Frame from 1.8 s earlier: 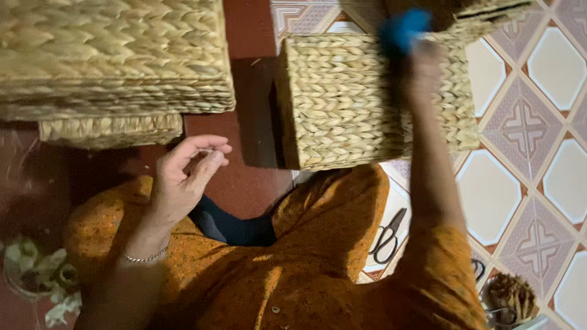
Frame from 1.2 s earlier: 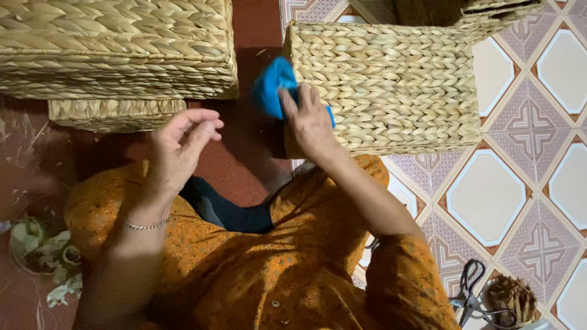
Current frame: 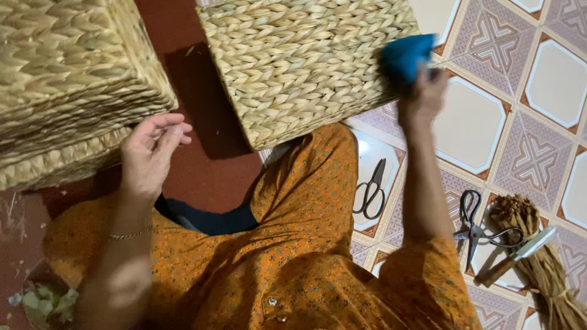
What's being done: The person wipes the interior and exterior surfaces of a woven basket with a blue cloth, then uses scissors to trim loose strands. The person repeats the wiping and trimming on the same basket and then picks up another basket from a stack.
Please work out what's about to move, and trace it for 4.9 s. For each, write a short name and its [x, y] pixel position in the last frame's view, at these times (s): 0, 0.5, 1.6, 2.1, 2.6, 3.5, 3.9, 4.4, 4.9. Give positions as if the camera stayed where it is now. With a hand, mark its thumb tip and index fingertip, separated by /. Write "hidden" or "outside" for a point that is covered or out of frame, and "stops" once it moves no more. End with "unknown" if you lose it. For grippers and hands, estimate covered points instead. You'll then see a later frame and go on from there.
rectangular woven basket: [310, 62] [310, 59] [304, 59] [318, 52] [315, 51] [322, 63] [320, 81] [344, 98] [279, 29]
blue cloth: [406, 60] [436, 63] [412, 0] [250, 58] [276, 28] [256, 97] [424, 34] [463, 93] [381, 80]
left hand: [180, 128]/[181, 116] [221, 33]/[194, 36] [260, 167]/[232, 123] [252, 159]/[231, 122] [258, 157]/[241, 128] [261, 164]/[246, 135] [262, 180]/[246, 148] [265, 97]/[244, 107] [267, 113]/[250, 112]
right hand: [412, 83]/[417, 58] [432, 67]/[436, 58] [398, 37]/[429, 15] [285, 81]/[278, 63] [311, 63]/[296, 33] [292, 120]/[278, 98] [407, 61]/[426, 38] [456, 95]/[472, 87] [393, 75]/[389, 70]

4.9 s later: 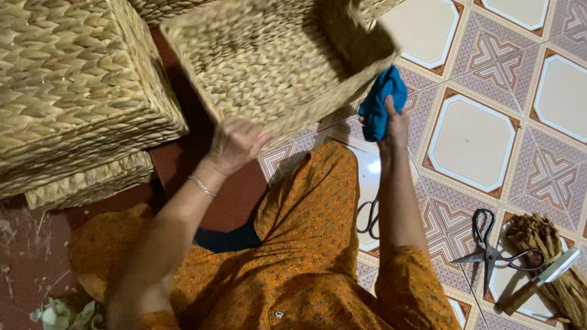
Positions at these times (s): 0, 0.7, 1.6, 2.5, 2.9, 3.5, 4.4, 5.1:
rectangular woven basket: [280, 60] [278, 78] [279, 65] [292, 87] [298, 101] [303, 101] [292, 107] [295, 102]
blue cloth: [382, 101] [251, 147] [259, 131] [290, 150] [385, 113] [278, 165] [394, 133] [394, 133]
black scissors: [370, 216] [370, 216] [370, 216] [370, 216] [370, 216] [370, 216] [370, 216] [360, 195]
left hand: [271, 136]/[256, 135] [239, 158]/[234, 160] [225, 145]/[226, 141] [249, 166]/[219, 134] [264, 185]/[231, 155] [261, 175]/[223, 146] [235, 161]/[216, 129] [236, 161]/[223, 134]
right hand: [394, 95]/[391, 92] [272, 177]/[262, 149] [284, 155]/[273, 131] [318, 163]/[301, 148] [380, 136]/[382, 117] [291, 184]/[285, 165] [391, 192]/[409, 188] [383, 229]/[399, 219]

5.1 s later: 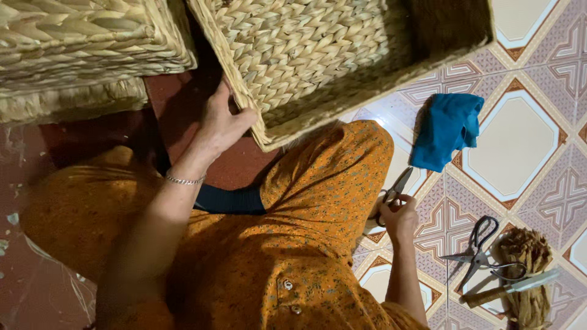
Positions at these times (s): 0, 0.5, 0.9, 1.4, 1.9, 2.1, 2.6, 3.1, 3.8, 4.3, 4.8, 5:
rectangular woven basket: [339, 50] [344, 69] [341, 70] [337, 74] [342, 78] [341, 81] [342, 88] [339, 87] [340, 85] [333, 78] [331, 83] [331, 83]
black scissors: [393, 194] [447, 101] [286, 56] [295, 70] [294, 68] [305, 69] [317, 94] [317, 104] [320, 111] [359, 78] [370, 54] [369, 54]
left hand: [251, 110]/[239, 70] [264, 141]/[230, 95] [270, 160]/[232, 110] [270, 171]/[234, 118] [271, 168]/[236, 116] [270, 169]/[235, 117] [269, 173]/[232, 121] [269, 170]/[232, 116] [265, 169]/[230, 118] [264, 163]/[230, 116] [259, 170]/[225, 119] [259, 171]/[225, 120]
right hand: [381, 204]/[401, 198] [473, 160]/[489, 142] [338, 115]/[337, 95] [337, 125]/[343, 111] [331, 114]/[331, 103] [354, 121]/[355, 111] [348, 138]/[347, 124] [348, 135]/[353, 135] [342, 132]/[340, 130] [361, 102]/[362, 86] [377, 78]/[380, 69] [375, 80]/[379, 71]

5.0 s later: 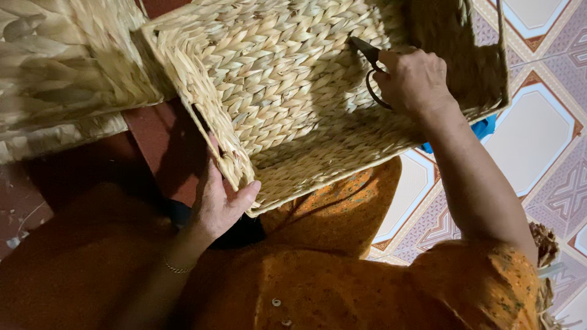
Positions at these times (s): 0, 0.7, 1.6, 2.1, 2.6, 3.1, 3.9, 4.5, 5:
rectangular woven basket: [328, 92] [332, 68] [320, 56] [321, 45] [315, 42] [335, 26] [335, 26] [335, 26] [343, 37]
blue cloth: [482, 127] [482, 127] [482, 127] [480, 120] [492, 98] [261, 182] [298, 201] [127, 114] outside
black scissors: [371, 59] [412, 40] [415, 197] stops
left hand: [254, 187]/[213, 135] [256, 163]/[218, 111] [223, 131]/[207, 93] [226, 123]/[200, 86] [237, 113]/[209, 74] [140, 82]/[105, 43] [210, 90]/[197, 66] [279, 158]/[257, 144] [266, 144]/[238, 85]
right hand: [376, 74]/[380, 64] [407, 60]/[419, 34] [424, 131]/[458, 123] [458, 93]/[467, 87] [436, 65]/[494, 47] [292, 144]/[299, 111] [331, 123]/[346, 98] [216, 75]/[220, 32] outside

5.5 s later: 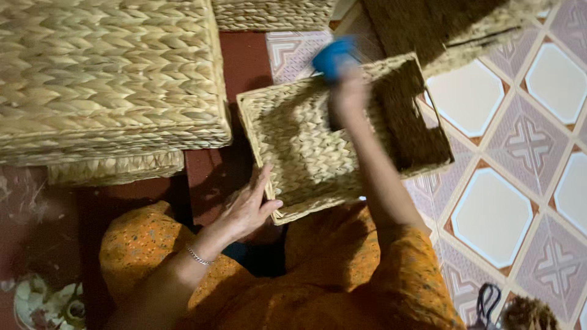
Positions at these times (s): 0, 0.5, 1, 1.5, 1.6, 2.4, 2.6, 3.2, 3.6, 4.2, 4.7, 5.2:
rectangular woven basket: [344, 138] [340, 141] [338, 142] [339, 139] [326, 135] [350, 114] [363, 126] [363, 126] [366, 116] [367, 117] [376, 125] [374, 121]
blue cloth: [336, 59] [390, 55] [454, 155] [426, 90] [426, 88] [454, 146] [500, 169] [425, 89] [286, 111] [302, 93] [487, 75] [263, 107]
left hand: [279, 203]/[265, 159] [274, 210]/[264, 167] [274, 209]/[264, 165] [269, 204]/[253, 158] [265, 193]/[236, 150] [279, 186]/[260, 151] [280, 195]/[259, 158] [286, 189]/[267, 151] [281, 184]/[257, 153] [282, 180]/[268, 141] [291, 190]/[260, 133] [282, 171]/[267, 140]
right hand: [343, 64]/[335, 54] [388, 76]/[401, 48] [441, 148]/[466, 149] [413, 89]/[439, 78] [409, 91]/[436, 76] [458, 138]/[462, 132] [513, 160]/[513, 155] [409, 116]/[420, 100] [311, 126]/[312, 128] [322, 119]/[311, 94] [473, 79]/[497, 77] [281, 141]/[275, 115]

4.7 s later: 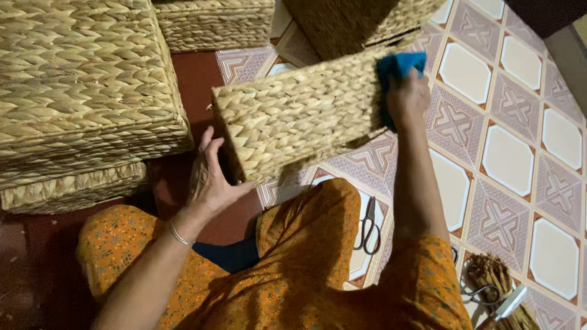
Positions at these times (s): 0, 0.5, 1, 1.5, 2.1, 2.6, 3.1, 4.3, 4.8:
rectangular woven basket: [316, 115] [316, 114] [313, 113] [312, 114] [309, 116] [323, 101] [293, 104] [302, 131] [301, 131]
blue cloth: [400, 72] [219, 112] [396, 65] [232, 115] [410, 95] [411, 116] hidden [308, 96] [363, 83]
left hand: [254, 184]/[218, 134] [245, 171]/[226, 140] [252, 175]/[223, 134] [247, 174]/[225, 134] [227, 146]/[199, 117] [256, 130]/[220, 94] [260, 160]/[232, 134] [256, 193]/[231, 156] [255, 197]/[230, 159]
right hand: [391, 76]/[408, 72] [238, 139]/[230, 116] [384, 71]/[399, 70] [259, 135]/[244, 116] [406, 88]/[410, 89] [424, 96]/[425, 89] [367, 87]/[378, 82] [310, 113]/[308, 106] [364, 89]/[367, 71]

